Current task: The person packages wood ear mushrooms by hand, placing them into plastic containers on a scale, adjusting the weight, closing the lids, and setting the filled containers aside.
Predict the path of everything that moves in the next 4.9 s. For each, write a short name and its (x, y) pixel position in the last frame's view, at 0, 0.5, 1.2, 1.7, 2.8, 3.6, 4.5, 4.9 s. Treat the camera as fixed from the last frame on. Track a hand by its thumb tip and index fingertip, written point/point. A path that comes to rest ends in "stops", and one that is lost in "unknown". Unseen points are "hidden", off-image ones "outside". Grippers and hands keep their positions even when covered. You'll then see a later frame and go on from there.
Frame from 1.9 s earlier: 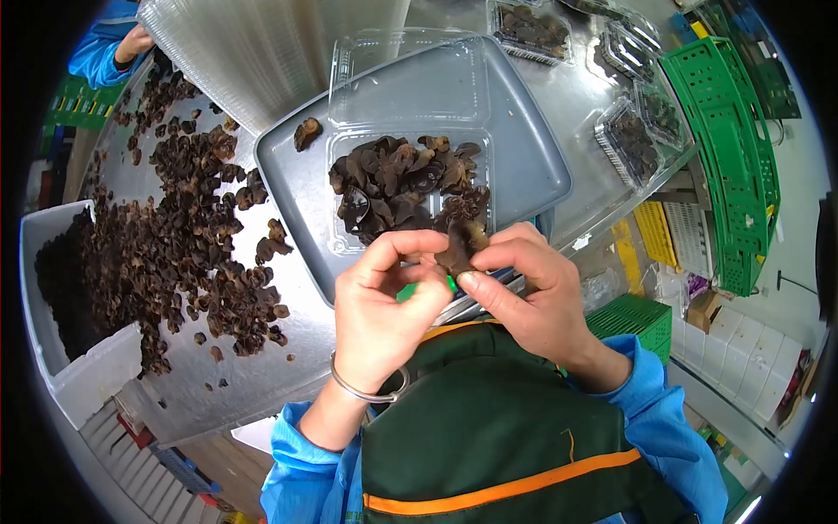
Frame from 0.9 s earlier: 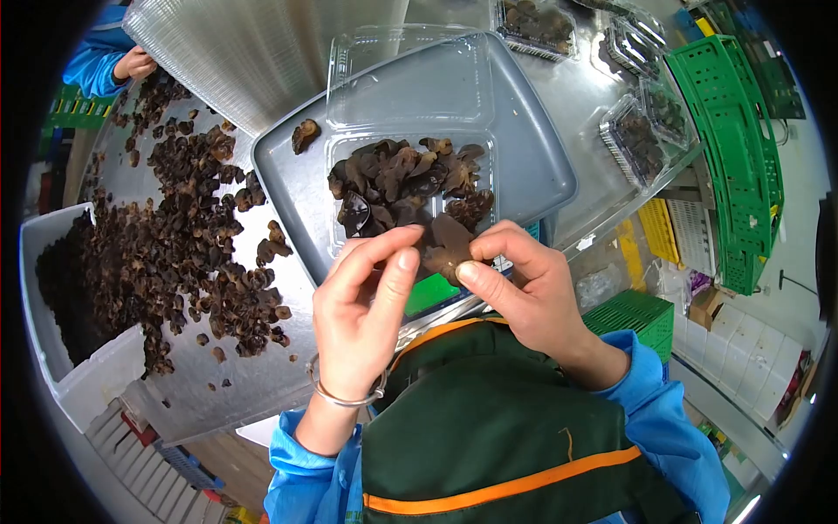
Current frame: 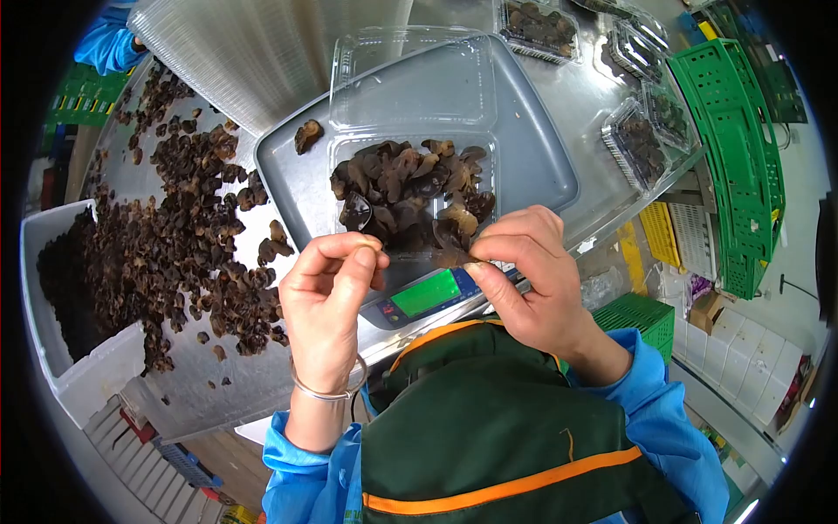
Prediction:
clear plastic clamshell container: (414, 165) (414, 165) (414, 165) (414, 165) (414, 165) (433, 189) (607, 114) (640, 143)
wood ear mushroom piece: (454, 236) (444, 240) (456, 225) (457, 214) hidden hidden hidden hidden
left hand: (368, 254)/(368, 240) (426, 272)/(429, 250) (348, 221)/(357, 202) (309, 152)/(307, 117) (260, 337)/(252, 334) (319, 213)/(324, 198) outside outside
right hand: (474, 272)/(477, 256) (463, 272)/(461, 256) (494, 235)/(487, 220) (467, 240)/(458, 220) (569, 156)/(560, 138) (512, 169)/(531, 124) (652, 109)/(625, 100) (665, 66)/(648, 61)

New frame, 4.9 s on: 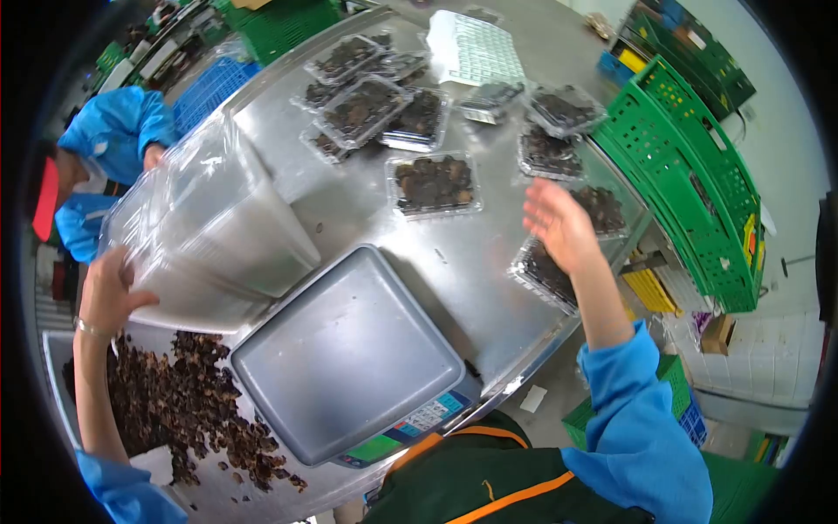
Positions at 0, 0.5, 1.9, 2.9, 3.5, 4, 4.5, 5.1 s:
clear plastic clamshell container: hidden (347, 359) hidden (337, 382) (344, 374) (348, 346) (366, 331) (357, 345)
handful of wood ear mushrooms: hidden hidden (195, 409) (343, 386) (343, 386) (342, 366) (379, 373) (348, 370)
dark wood ear mushroom piece: hidden hidden hidden (341, 353) (341, 353) (341, 353) (396, 357) (320, 446)
left hand: (148, 298)/(122, 278) (339, 465)/(312, 445) (192, 452)/(169, 418) (239, 441)/(237, 431) (271, 456)/(267, 452) (268, 397)/(263, 381) (348, 356)/(349, 345) (271, 443)/(300, 434)
right hand: (548, 191)/(537, 183) (398, 376)/(412, 342) (158, 402)/(172, 403) (437, 401)/(440, 389) (408, 354)/(430, 317) (398, 322)/(395, 297) (407, 331)/(419, 296) (310, 477)/(291, 447)

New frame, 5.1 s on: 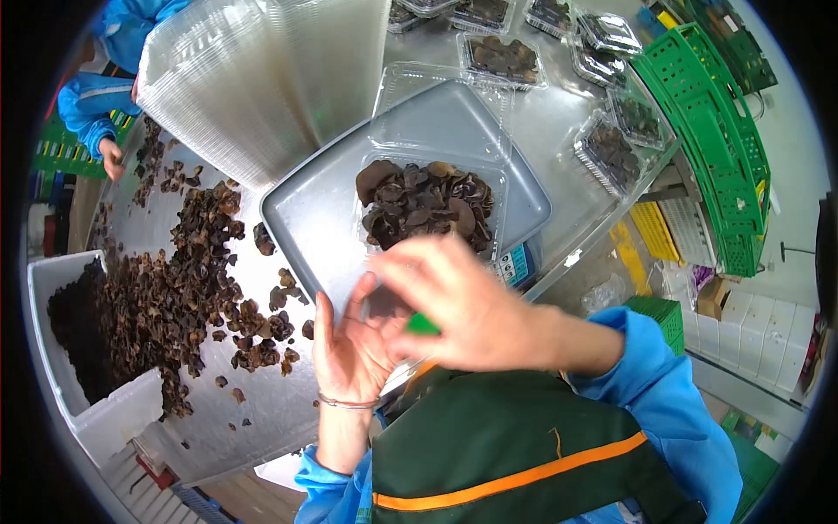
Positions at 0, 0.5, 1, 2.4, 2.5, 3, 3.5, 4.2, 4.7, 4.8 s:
clear plastic clamshell container: (432, 181) (432, 181) (445, 195) (625, 93) (626, 70) hidden hidden hidden hidden hidden
clear plastic clamshell container: hidden hidden hidden hidden hidden (486, 134) (423, 214) stops
handful of wood ear mushrooms: (427, 204) (427, 204) (447, 208) (629, 92) (629, 69) hidden hidden hidden hidden hidden
left hand: (321, 295)/(367, 277) (232, 323)/(202, 302) (440, 245)/(421, 198) (168, 118)/(172, 87) (183, 101)/(172, 87) (520, 251)/(523, 212) (235, 378)/(209, 382) (152, 347)/(148, 339) (180, 393)/(182, 392) (171, 383)/(169, 381)
right hand: (396, 327)/(380, 267) (545, 158)/(546, 136) (551, 131)/(537, 125) (652, 109)/(636, 107) (642, 103)/(626, 106) (549, 181)/(522, 129) (506, 222)/(514, 219) (184, 301)/(183, 294) (194, 309)/(192, 302) (192, 316)/(192, 310)

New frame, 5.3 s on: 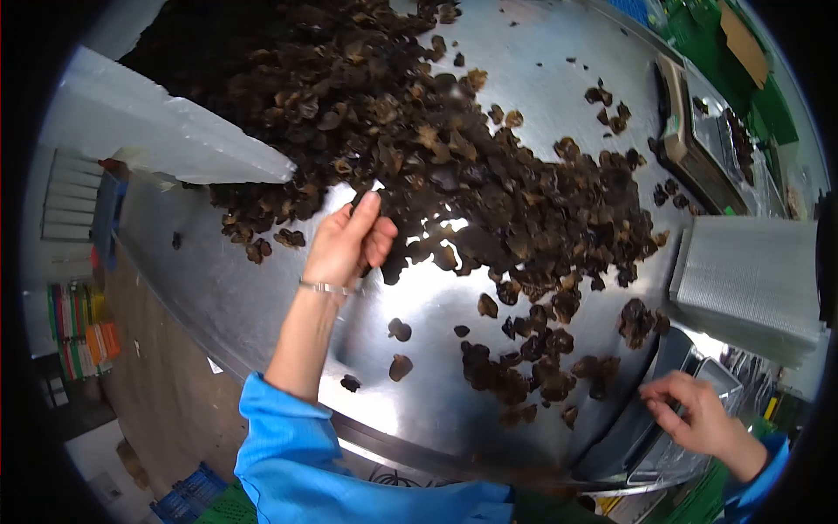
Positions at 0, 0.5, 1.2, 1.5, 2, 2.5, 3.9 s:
dark wood ear mushroom piece: (371, 203) (499, 308) (601, 372) (595, 375) (595, 375) (595, 375) hidden
small brown wood ear mushroom piece: (289, 238) (289, 238) (289, 238) (289, 238) (289, 238) (289, 238) (245, 399)
left hand: (371, 191)/(381, 219) (481, 337)/(508, 307) (348, 163)/(345, 151) (359, 154)/(358, 145) (223, 332)/(230, 320) (250, 276)/(245, 258) (218, 394)/(237, 394)
right hand: (654, 408)/(650, 395) (528, 333)/(516, 309) (617, 385)/(613, 365) (616, 378)/(611, 360) (620, 406)/(615, 385) (634, 415)/(631, 394) (668, 443)/(664, 426)

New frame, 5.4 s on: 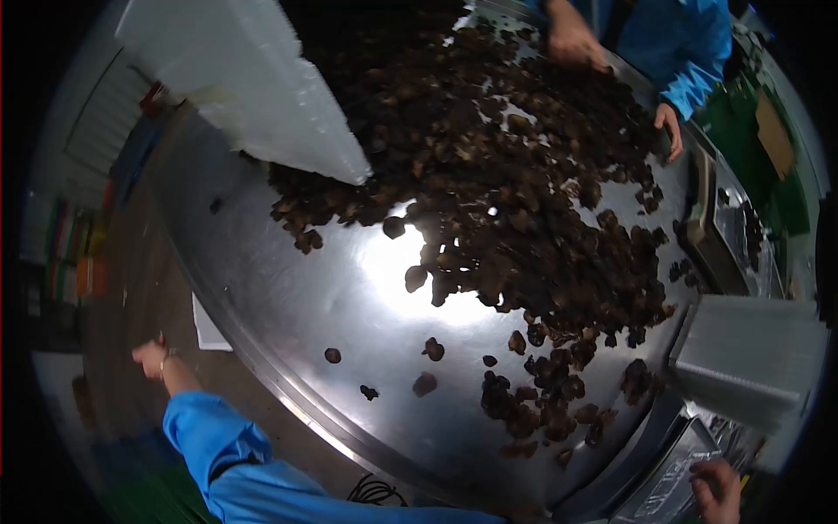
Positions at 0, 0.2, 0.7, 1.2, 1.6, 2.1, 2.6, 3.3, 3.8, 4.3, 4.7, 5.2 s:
handful of wood ear mushrooms: hidden hidden hidden hidden hidden hidden (558, 392) (671, 488) stops
left hand: (147, 330)/(148, 331) (192, 279)/(181, 273) (467, 113)/(434, 97) (523, 416)/(546, 408) (478, 449)/(466, 400) (449, 376)/(447, 321) (577, 434)/(593, 381) (675, 514)/(709, 490) (547, 513)/(583, 483) (568, 470)/(581, 458) (677, 520)/(699, 508) (698, 438)/(687, 436)
right hand: (698, 483)/(696, 472) (688, 478)/(692, 462) (661, 309)/(668, 290) (630, 349)/(622, 332) (609, 386)/(622, 373) (650, 330)/(667, 313) (626, 382)/(600, 381) (704, 510)/(701, 494) outside/(686, 522) outside/(656, 520) outside outside

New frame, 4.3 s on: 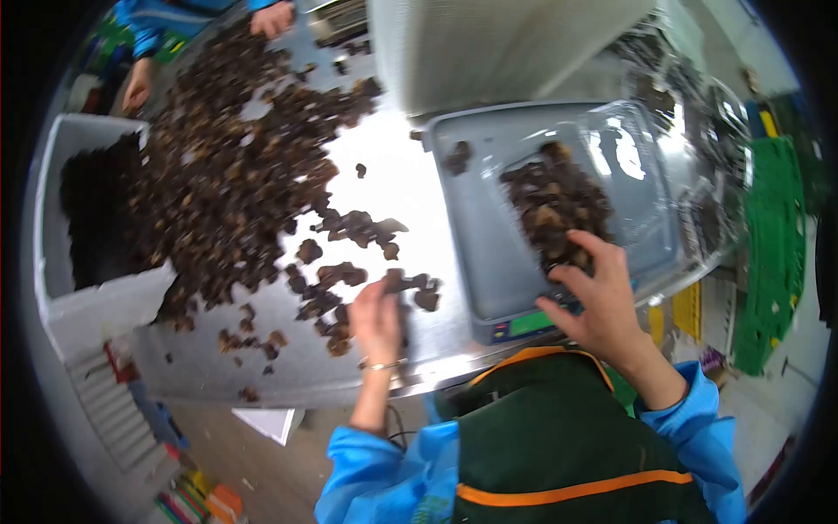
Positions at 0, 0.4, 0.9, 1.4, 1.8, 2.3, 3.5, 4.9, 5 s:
clear plastic clamshell container: (579, 194) (579, 194) (579, 194) (579, 194) (579, 194) (579, 194) (606, 197) (643, 185) (648, 169)
handful of wood ear mushrooms: (557, 207) (557, 207) (557, 207) (557, 207) (557, 207) (557, 207) (557, 207) (694, 195) (688, 177)
dark wood ear mushroom piece: (457, 157) (457, 157) (457, 157) (457, 157) (473, 151) (394, 288) hidden hidden hidden
left hand: (388, 299)/(382, 280) (592, 252)/(615, 203) (291, 190)/(318, 190) (480, 261)/(486, 223) (466, 172)/(485, 136) (377, 270)/(397, 243) (412, 303)/(410, 282) (680, 247)/(671, 223) (698, 193)/(716, 159)
right hand: (555, 304)/(562, 274) (602, 301)/(609, 274) (705, 259)/(708, 246) (686, 179)/(689, 150) (648, 157)/(648, 138) (571, 317)/(584, 273) (727, 229)/(709, 207) (734, 241)/(716, 213) (724, 202)/(706, 186)

